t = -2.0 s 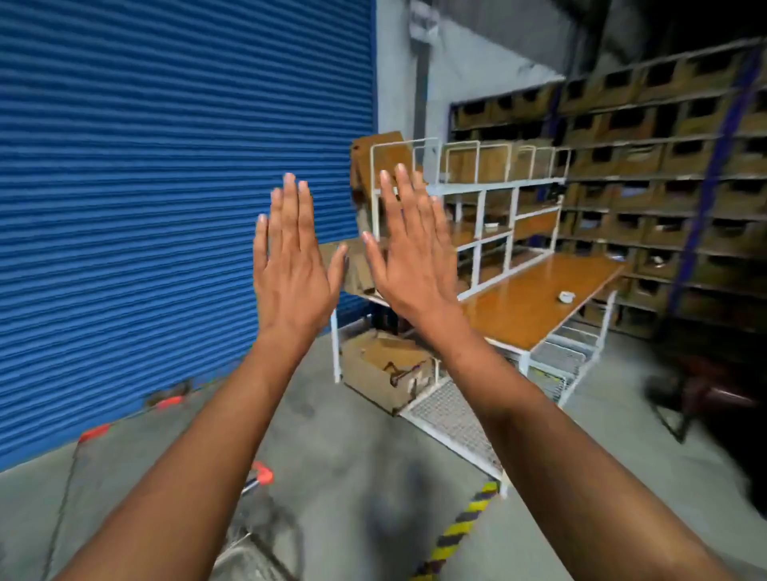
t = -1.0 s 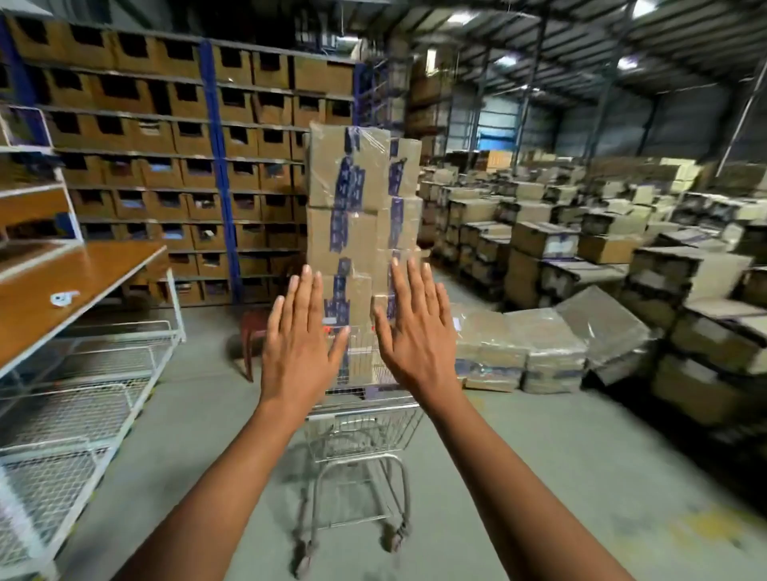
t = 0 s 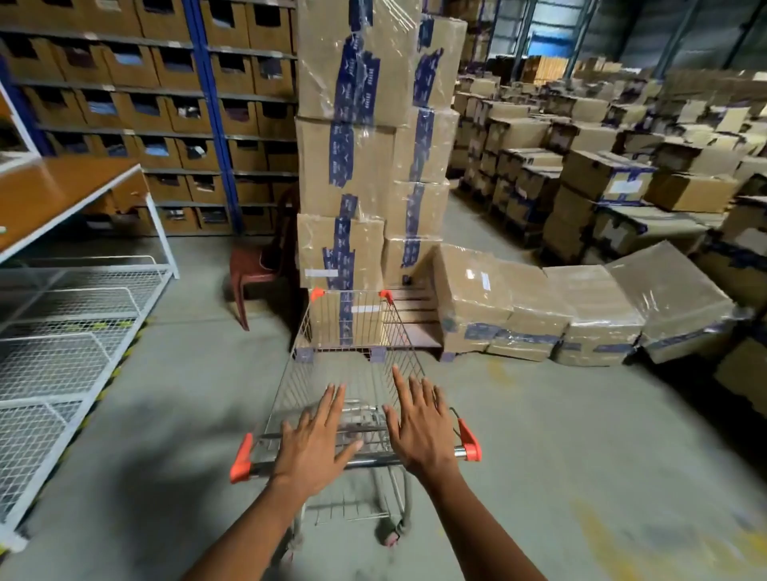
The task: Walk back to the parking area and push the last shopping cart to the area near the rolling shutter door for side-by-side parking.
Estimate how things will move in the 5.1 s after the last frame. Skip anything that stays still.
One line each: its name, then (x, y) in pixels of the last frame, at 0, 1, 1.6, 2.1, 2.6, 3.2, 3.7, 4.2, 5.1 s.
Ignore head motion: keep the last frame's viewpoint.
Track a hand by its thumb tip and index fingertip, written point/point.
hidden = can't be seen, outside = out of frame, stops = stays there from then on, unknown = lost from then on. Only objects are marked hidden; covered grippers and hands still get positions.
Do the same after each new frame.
wire shopping cart with orange corners: (350, 389) (350, 400) (357, 448) (349, 505) outside outside outside outside outside
left hand: (364, 436)/(337, 384) (339, 502)/(328, 489) outside outside outside outside outside outside outside
right hand: (388, 404)/(401, 367) (414, 487)/(414, 483) unknown

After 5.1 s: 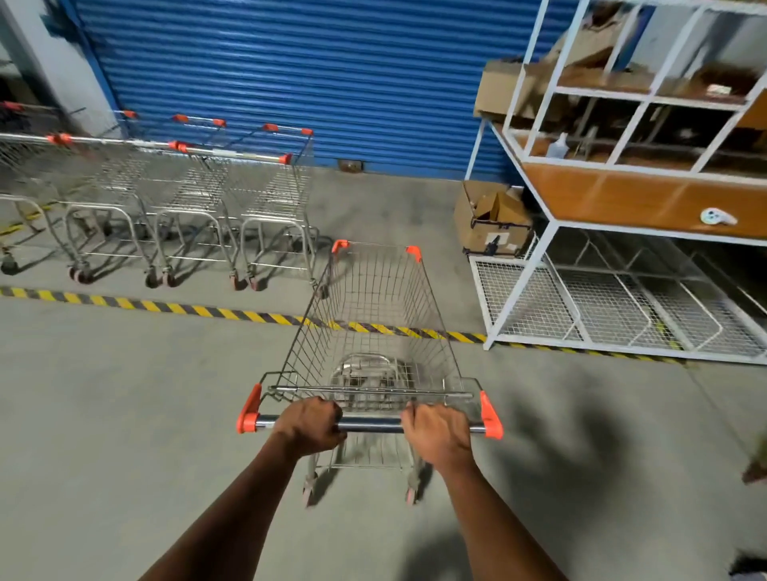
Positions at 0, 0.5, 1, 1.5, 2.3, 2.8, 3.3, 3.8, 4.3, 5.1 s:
wire shopping cart with orange corners: (373, 335) (392, 261) (389, 216) (386, 181) (373, 146) (374, 141) (371, 138) (369, 138) (367, 136) (363, 132)
wire shopping cart with taped handle: (264, 198) (264, 198) (264, 198) (264, 198) (264, 198) (264, 198) (264, 198) (264, 198) (264, 198) (284, 120)
left hand: (346, 430)/(332, 424) (374, 324)/(360, 326) (378, 266)/(368, 267) (363, 218)/(358, 219) (353, 180)/(350, 180) (357, 172)/(349, 176) (350, 170)/(346, 171) (348, 168)/(344, 170) (348, 166)/(346, 164) (302, 161)/(291, 146)
right hand: (410, 406)/(424, 430) (426, 317)/(436, 336) (423, 257)/(431, 271) (404, 217)/(409, 229) (389, 172)/(393, 183) (389, 170)/(393, 175) (383, 168)/(387, 173) (380, 161)/(385, 172) (379, 159)/(385, 177) (311, 147)/(317, 157)

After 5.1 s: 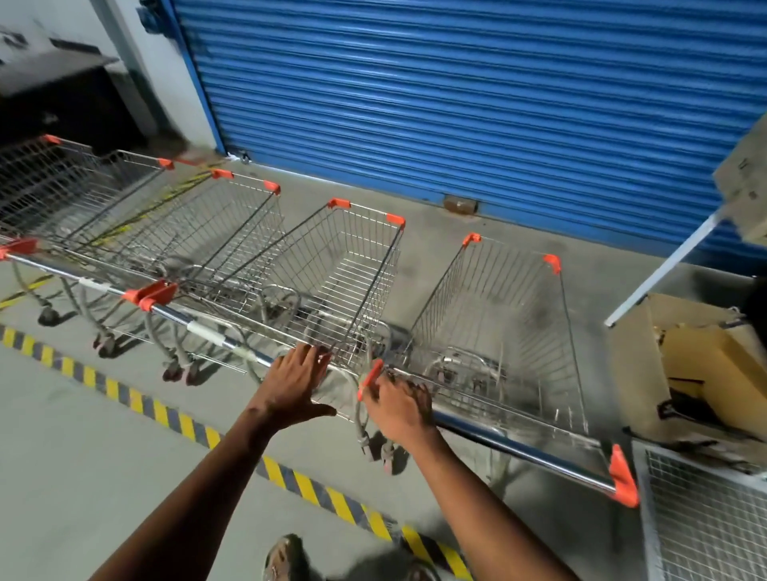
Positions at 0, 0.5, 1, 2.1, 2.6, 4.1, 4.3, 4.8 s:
wire shopping cart with orange corners: (497, 347) (457, 341) (435, 327) (428, 332) (439, 334) (523, 345) stops
wire shopping cart with taped handle: (324, 294) (321, 290) (328, 288) (323, 286) (320, 291) (352, 292) stops
wire shopping cart with small handle label: (198, 252) (198, 252) (198, 252) (198, 252) (198, 252) (180, 249) (183, 246) (197, 248)
left hand: (338, 411)/(326, 354) (323, 390)/(317, 370) (327, 372)/(317, 376) (333, 380)/(317, 376) (309, 373)/(311, 349) (85, 293)/(92, 269) (85, 284)/(90, 281) (95, 293)/(95, 286)
right hand: (364, 382)/(378, 385) (357, 373)/(368, 382) (356, 372)/(353, 390) (345, 353)/(336, 379) (351, 356)/(356, 373) (121, 275)/(149, 273) (89, 276)/(116, 271) (84, 281)/(118, 283)

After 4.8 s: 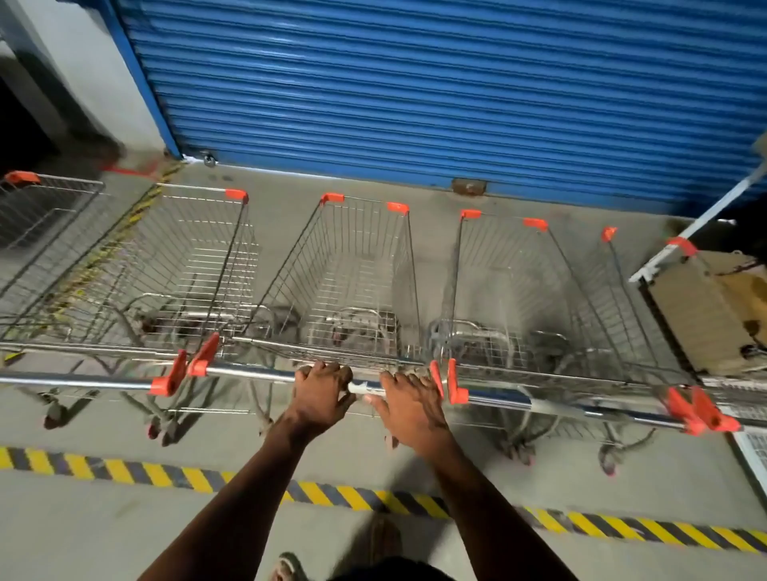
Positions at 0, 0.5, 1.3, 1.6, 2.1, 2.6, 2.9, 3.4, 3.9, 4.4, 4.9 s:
wire shopping cart with small handle label: (348, 300) (355, 302) (377, 298) stops
wire shopping cart with one orange front corner: (150, 294) (150, 294) (150, 294) (162, 295) (169, 291) (175, 296) (188, 285) (204, 278) (190, 276) (197, 281) (197, 281)
wire shopping cart with taped handle and one orange front corner: (30, 252) (30, 252) (30, 252) (30, 252) (30, 252) (30, 252) (30, 252) (30, 252) (30, 252) outside outside
left hand: (354, 401)/(343, 390) (374, 398)/(361, 385) (210, 399)/(201, 351) (102, 420)/(91, 378) (63, 405)/(67, 379) (42, 398)/(28, 389) (62, 368)/(62, 359) (85, 352)/(86, 343) (45, 362)/(57, 331) outside outside
right hand: (369, 393)/(386, 382) (377, 395)/(397, 384) (227, 383)/(234, 366) (129, 405)/(135, 370) (96, 392)/(109, 377) (31, 390)/(95, 390) (44, 367)/(104, 370) (69, 355)/(135, 348) (54, 345)/(116, 340) outside outside

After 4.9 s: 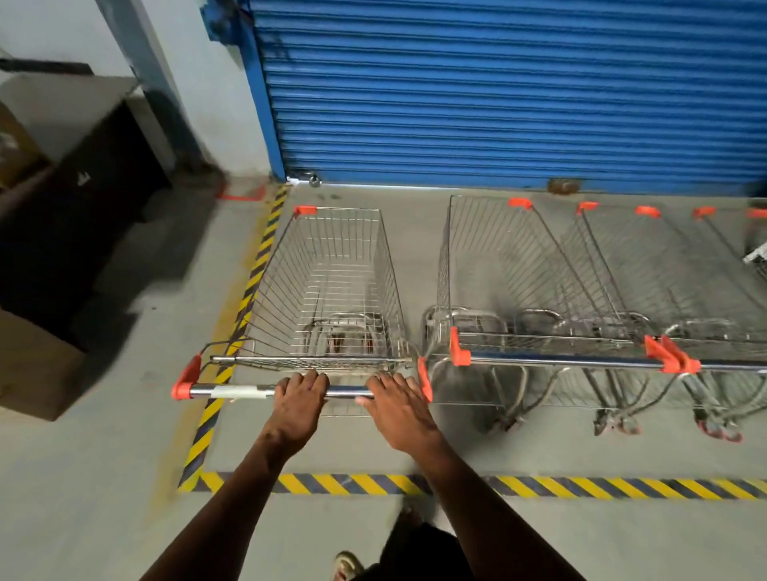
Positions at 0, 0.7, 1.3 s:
wire shopping cart with taped handle and one orange front corner: (324, 305) (330, 290) (336, 290)
left hand: (317, 399)/(322, 393) (342, 364)/(341, 358) (355, 358)/(353, 348)
right hand: (360, 396)/(369, 385) (368, 352)/(386, 344) (373, 348)/(387, 354)

